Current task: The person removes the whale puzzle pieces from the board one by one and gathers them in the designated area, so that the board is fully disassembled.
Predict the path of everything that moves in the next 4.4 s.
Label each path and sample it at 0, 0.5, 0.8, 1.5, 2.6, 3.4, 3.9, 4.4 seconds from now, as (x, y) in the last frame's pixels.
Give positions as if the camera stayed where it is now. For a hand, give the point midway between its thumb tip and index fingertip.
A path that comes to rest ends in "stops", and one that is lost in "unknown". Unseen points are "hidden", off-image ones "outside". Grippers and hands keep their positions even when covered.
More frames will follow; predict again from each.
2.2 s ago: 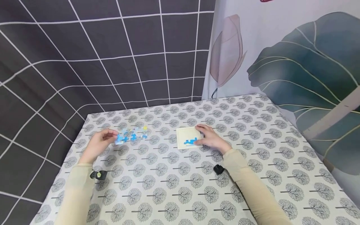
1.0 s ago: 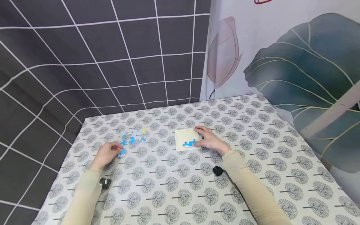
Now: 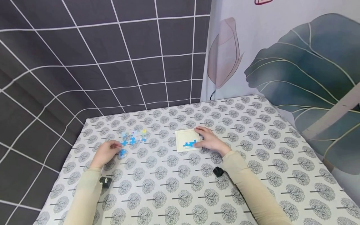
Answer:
left hand: (122, 148) (131, 142) (139, 139) (159, 136) (184, 142) (191, 145) stops

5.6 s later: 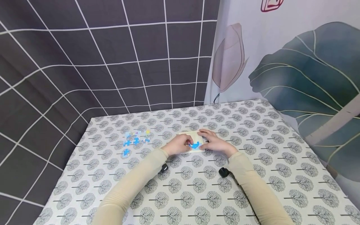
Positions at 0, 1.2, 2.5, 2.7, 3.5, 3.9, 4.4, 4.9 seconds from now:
blue whale puzzle piece: (194, 146) (194, 146) (172, 141) (165, 139) (140, 136) (137, 143) (137, 149) (137, 149)
left hand: (194, 147) (194, 146) (173, 138) (166, 136) (140, 134) (137, 141) (138, 146) (138, 147)

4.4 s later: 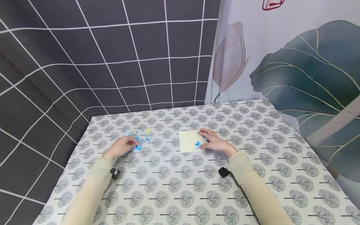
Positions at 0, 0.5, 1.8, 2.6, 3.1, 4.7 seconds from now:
left hand: (138, 146) (138, 146) (138, 146) (138, 144) (145, 140) (184, 142)

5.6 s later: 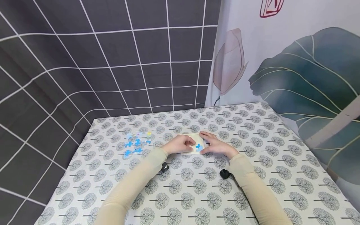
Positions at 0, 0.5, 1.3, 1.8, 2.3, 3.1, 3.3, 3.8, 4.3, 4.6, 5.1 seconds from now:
blue whale puzzle piece: (199, 147) (199, 147) (199, 147) (199, 147) (199, 146) (192, 144) (187, 143) (171, 139) (156, 135) (151, 136) (149, 145)
left hand: (196, 147) (199, 148) (200, 148) (200, 148) (199, 146) (193, 143) (189, 142) (172, 137) (155, 133) (150, 134) (149, 143)

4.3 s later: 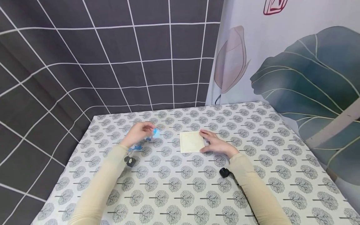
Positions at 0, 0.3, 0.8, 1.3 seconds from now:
blue whale puzzle piece: (156, 133) (151, 134) (149, 143) (148, 147)
left hand: (156, 131) (151, 132) (149, 141) (149, 144)

